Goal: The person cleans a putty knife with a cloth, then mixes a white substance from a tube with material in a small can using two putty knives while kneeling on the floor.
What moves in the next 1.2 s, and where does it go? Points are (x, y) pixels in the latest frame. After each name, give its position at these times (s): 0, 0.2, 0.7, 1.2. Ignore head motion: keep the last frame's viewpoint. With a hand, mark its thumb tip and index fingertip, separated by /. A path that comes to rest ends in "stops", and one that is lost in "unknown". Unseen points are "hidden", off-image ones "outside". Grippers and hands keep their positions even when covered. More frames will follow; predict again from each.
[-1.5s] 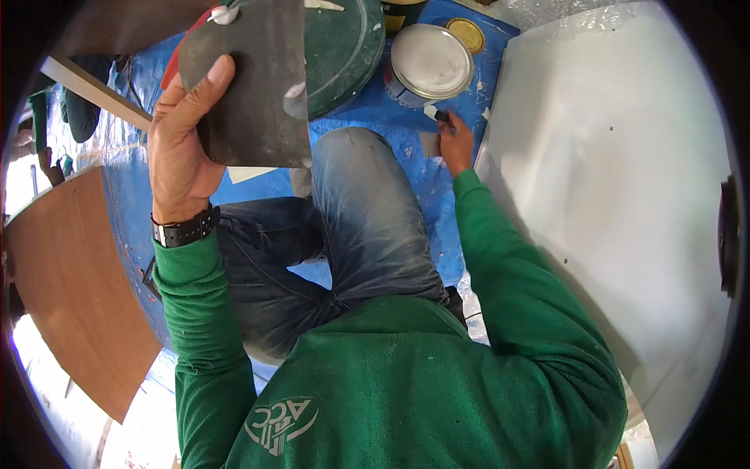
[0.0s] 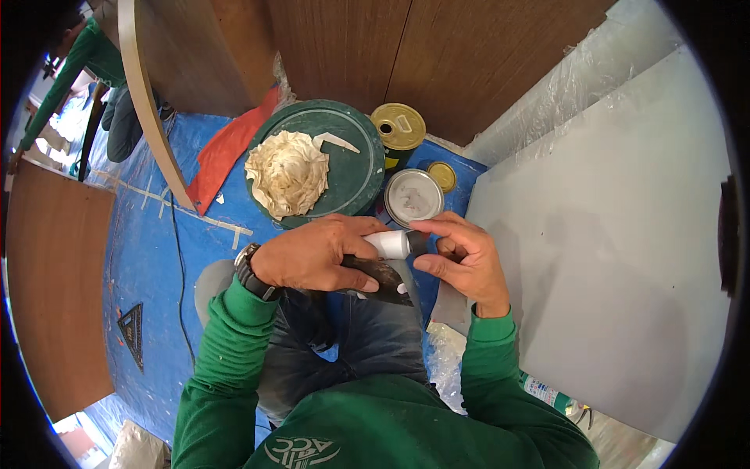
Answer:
right hand: (418, 262)/(417, 229) (409, 257)/(414, 228) (421, 251)/(420, 224) (420, 242)/(415, 226)

